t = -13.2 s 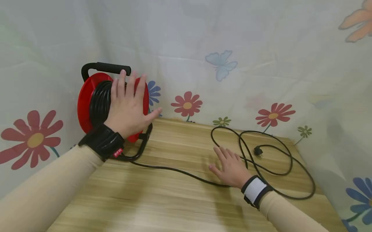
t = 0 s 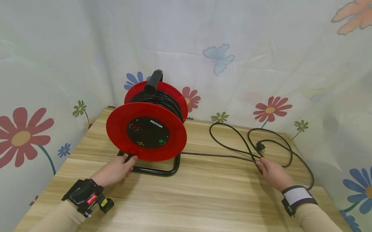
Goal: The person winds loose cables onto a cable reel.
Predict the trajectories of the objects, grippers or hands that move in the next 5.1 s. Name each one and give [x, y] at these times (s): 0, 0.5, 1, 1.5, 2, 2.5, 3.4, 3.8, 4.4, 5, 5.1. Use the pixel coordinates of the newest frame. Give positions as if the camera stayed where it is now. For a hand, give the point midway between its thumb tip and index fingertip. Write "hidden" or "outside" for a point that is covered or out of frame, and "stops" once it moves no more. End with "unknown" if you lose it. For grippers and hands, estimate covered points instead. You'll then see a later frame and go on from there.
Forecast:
left hand: [139, 163] [136, 163] [128, 158] [121, 150] [119, 143] [119, 139] [123, 126] [131, 122] [134, 121] [140, 119] [142, 119]
right hand: [259, 164] [258, 163] [251, 163] [243, 161] [237, 160] [232, 161] [221, 161] [218, 161] [214, 162] [208, 162] [207, 162]

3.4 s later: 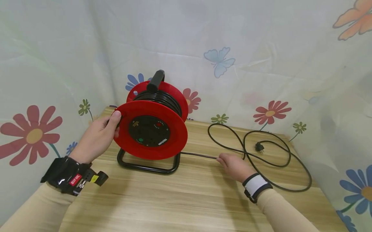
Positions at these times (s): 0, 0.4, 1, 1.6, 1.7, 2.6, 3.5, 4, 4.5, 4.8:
black power cable with plug: [250, 157] [249, 157] [248, 156] [247, 155] [247, 155] [246, 155] [246, 155] [246, 149] [251, 151] [251, 153]
left hand: [125, 123] [132, 120] [136, 119] [142, 116] [143, 116] [153, 117] [165, 121] [164, 122] unknown
right hand: [221, 160] [218, 160] [214, 161] [208, 161] [207, 161] [199, 156] [200, 157] [239, 153] [257, 154] [255, 156]

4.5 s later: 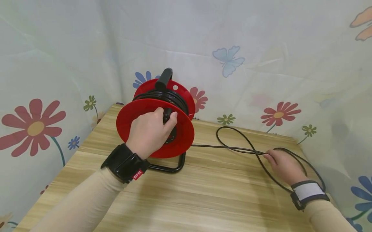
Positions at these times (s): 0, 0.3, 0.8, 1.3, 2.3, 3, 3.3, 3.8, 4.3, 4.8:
black power cable with plug: [259, 153] [259, 155] [259, 156] [257, 154] [255, 152] [254, 151] stops
right hand: [265, 156] [263, 158] [260, 159] [256, 159] [246, 158] [232, 156] [230, 157] [221, 156] [213, 157] [206, 156]

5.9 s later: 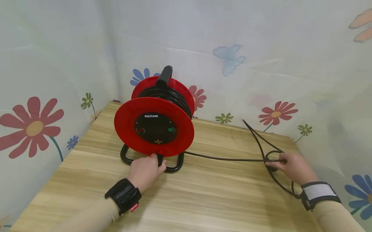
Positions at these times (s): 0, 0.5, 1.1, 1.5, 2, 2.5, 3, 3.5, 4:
left hand: [162, 163] [163, 164] [160, 163] [155, 162] [147, 159] [142, 158] [136, 153] [131, 151] [131, 151]
right hand: [274, 163] [270, 160] [267, 163] [261, 164] [257, 164] [252, 166] [245, 165] [241, 164] [242, 164]

